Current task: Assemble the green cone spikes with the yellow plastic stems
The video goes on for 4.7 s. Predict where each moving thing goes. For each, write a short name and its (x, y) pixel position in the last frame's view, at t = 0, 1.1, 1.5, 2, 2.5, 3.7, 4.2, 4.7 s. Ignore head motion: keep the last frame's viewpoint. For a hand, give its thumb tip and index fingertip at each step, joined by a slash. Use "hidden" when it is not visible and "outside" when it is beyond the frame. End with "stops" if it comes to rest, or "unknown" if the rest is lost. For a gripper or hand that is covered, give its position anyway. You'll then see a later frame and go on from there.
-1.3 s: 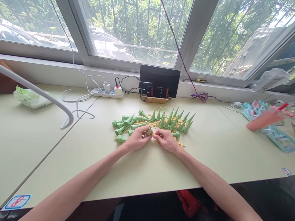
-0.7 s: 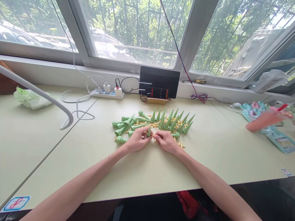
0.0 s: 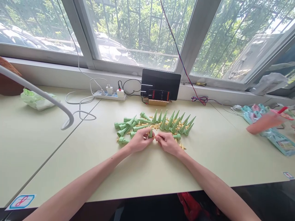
green cone spike with yellow stem: (151, 133) (153, 134) (153, 133) (159, 114) (166, 110) (165, 114) stops
left hand: (154, 138)/(155, 139) (154, 138)/(154, 138) (153, 137)/(149, 140) (161, 118)/(159, 117) (166, 116)/(165, 115) (147, 125)/(148, 122) (152, 132)/(147, 139) (143, 112)/(144, 114)
right hand: (156, 136)/(159, 143) (157, 137)/(161, 146) (148, 147)/(157, 153) (147, 146)/(157, 152) (147, 145)/(157, 150) (148, 146)/(157, 151) (152, 141)/(159, 146) (153, 140)/(150, 139)

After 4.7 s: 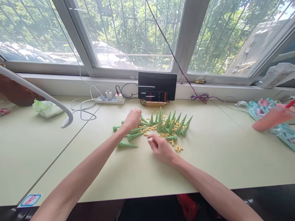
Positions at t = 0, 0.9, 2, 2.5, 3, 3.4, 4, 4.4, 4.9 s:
green cone spike: (143, 119) (143, 119) (146, 136) (139, 133) (143, 138) (144, 139) (144, 139) (146, 140) (147, 141)
left hand: (141, 115)/(142, 116) (140, 115)/(139, 119) (144, 128)/(145, 129) (138, 124)/(137, 123) (143, 128)/(142, 128) (144, 129)/(143, 129) (145, 130)/(144, 129) (146, 130)/(145, 130) (148, 133)/(149, 131)
right hand: (150, 142)/(147, 141) (150, 143)/(147, 143) (151, 139)/(150, 145) (148, 140)/(143, 137) (149, 139)/(145, 137) (149, 141)/(146, 141) (151, 142)/(150, 144) (152, 137)/(147, 135) (153, 135)/(151, 135)

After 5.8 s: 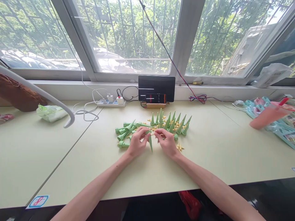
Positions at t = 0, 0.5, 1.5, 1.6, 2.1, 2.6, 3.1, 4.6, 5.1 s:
left hand: (150, 134)/(152, 132) (150, 133)/(151, 132) (151, 135)/(150, 135) (151, 136)/(151, 135) (153, 137)/(152, 138) (153, 137)/(153, 134) stops
right hand: (156, 133)/(154, 134) (155, 134)/(154, 134) (155, 134)/(153, 135) (155, 133)/(154, 135) (156, 133)/(154, 136) (157, 133)/(156, 136) (157, 132)/(156, 137) (155, 133)/(156, 137) (156, 133)/(159, 140)

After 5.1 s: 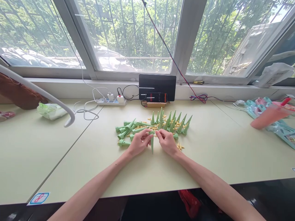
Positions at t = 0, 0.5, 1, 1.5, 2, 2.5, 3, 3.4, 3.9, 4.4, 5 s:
left hand: (153, 135)/(153, 134) (152, 134)/(152, 133) (151, 133)/(150, 131) (151, 133)/(151, 131) (152, 134)/(152, 132) (151, 135)/(153, 131) (151, 133)/(151, 130) (150, 130)/(150, 129) (150, 131)/(150, 129) (154, 136)/(153, 131) (156, 138)/(153, 133)
right hand: (156, 132)/(159, 139) (156, 132)/(155, 134) (154, 134)/(153, 131) (154, 136)/(153, 134) (153, 138)/(156, 143) (153, 136)/(155, 143) (153, 134)/(153, 137) (153, 135)/(153, 134) (155, 134)/(155, 134) (157, 131)/(159, 137) (157, 131)/(160, 137)

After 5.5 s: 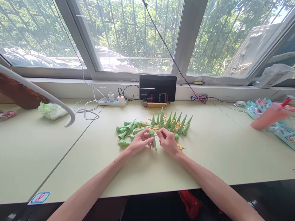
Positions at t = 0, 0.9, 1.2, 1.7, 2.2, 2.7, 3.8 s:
right hand: (157, 131)/(160, 138) (157, 132)/(162, 139) (158, 132)/(164, 140) (157, 132)/(156, 133) (155, 135)/(152, 132) (155, 135)/(153, 136) (155, 133)/(157, 141)

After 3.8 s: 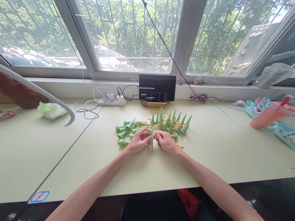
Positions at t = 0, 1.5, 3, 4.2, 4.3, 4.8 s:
right hand: (155, 132)/(157, 140) (154, 136)/(155, 140) (154, 136)/(152, 135) (155, 137)/(155, 139) (155, 136)/(155, 139) (155, 137)/(156, 142)

